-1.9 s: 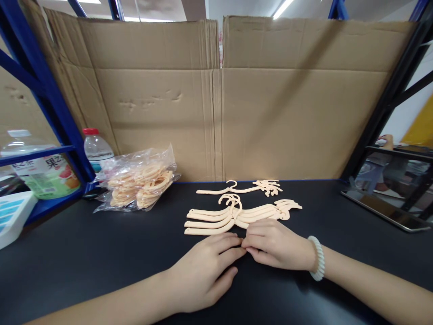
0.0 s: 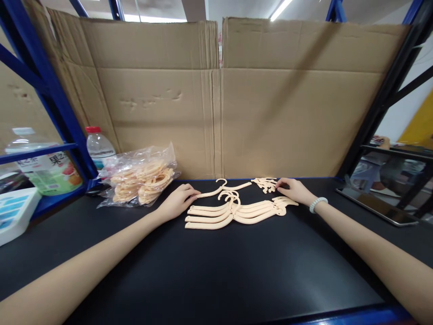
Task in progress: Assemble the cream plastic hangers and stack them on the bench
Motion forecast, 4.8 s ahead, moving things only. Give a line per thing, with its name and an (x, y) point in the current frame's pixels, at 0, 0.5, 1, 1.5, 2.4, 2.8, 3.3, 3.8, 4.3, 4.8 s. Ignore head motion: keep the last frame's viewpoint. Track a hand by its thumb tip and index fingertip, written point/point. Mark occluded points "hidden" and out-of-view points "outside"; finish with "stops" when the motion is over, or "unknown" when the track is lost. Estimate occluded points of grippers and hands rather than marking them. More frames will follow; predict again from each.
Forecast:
cream plastic hanger: (222, 189) (221, 187) (220, 174) (232, 177) (230, 178) (231, 178) stops
small cream plastic hook piece: (272, 184) (271, 183) (273, 177) (273, 184) (261, 219) (268, 197) (274, 179) (291, 171) (282, 179) (281, 182)
left hand: (198, 196)/(202, 195) (196, 193)/(194, 194) (194, 187)/(189, 188) (200, 193)/(195, 197) (198, 196)/(193, 197) (197, 195)/(193, 197) (200, 196)/(194, 198) stops
right hand: (278, 188)/(275, 189) (278, 186)/(273, 185) (284, 171)/(284, 167) (280, 171)/(279, 171) (259, 200)/(256, 210) (263, 195)/(251, 200) (270, 183)/(263, 188) (276, 182)/(276, 180) (275, 184)/(280, 189) (275, 186)/(278, 190)

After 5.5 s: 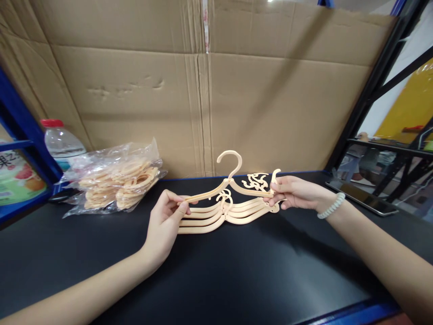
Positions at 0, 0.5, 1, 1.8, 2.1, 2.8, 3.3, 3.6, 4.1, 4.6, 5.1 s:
cream plastic hanger: (228, 181) (228, 180) (223, 176) (214, 187) (225, 216) (222, 221) (225, 206) stops
small cream plastic hook piece: (274, 181) (276, 177) (277, 172) (277, 180) (276, 205) (284, 211) (282, 202) (286, 202) (282, 204) (278, 205) (276, 207)
stack of cream plastic hangers: (226, 211) (226, 211) (226, 211) (226, 211) (226, 211) (225, 210) (226, 199) stops
bunch of cream plastic hook pieces: (257, 180) (257, 180) (257, 180) (257, 180) (257, 180) (257, 180) (257, 180) (257, 180) (257, 179) (255, 178) (241, 178)
left hand: (191, 202)/(181, 204) (191, 202)/(180, 205) (193, 203)/(190, 205) (191, 208)/(192, 210) (188, 227)/(191, 233) (224, 260)/(225, 221) (225, 237)/(225, 206) (221, 235)/(225, 208) unknown
right hand: (266, 188)/(273, 191) (262, 185)/(272, 189) (263, 180)/(272, 182) (276, 180)/(270, 177) (277, 203)/(274, 201) (236, 233)/(236, 203) (236, 215)/(237, 194) (243, 203)/(242, 191) (262, 184)/(261, 185) (259, 180)/(261, 184) (245, 177)/(246, 177)

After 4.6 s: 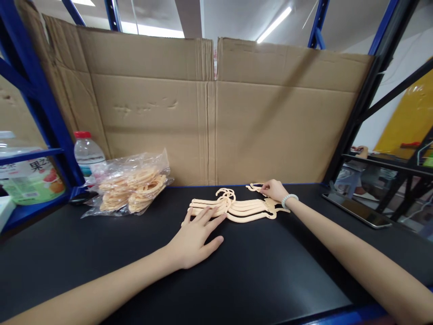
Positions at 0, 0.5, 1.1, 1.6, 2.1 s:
cream plastic hanger: (227, 215) (226, 214) (227, 213) (226, 205) (226, 204)
bunch of cream plastic hook pieces: (256, 188) (243, 187) (248, 188) stops
left hand: (222, 237)/(227, 216) (221, 239)/(226, 217) (224, 237)/(225, 214) (217, 226)/(218, 207) (214, 226)/(215, 205)
right hand: (259, 190)/(261, 194) (246, 187)/(247, 186) (240, 213)/(242, 196) (237, 211)/(234, 197) (238, 208)/(234, 196)

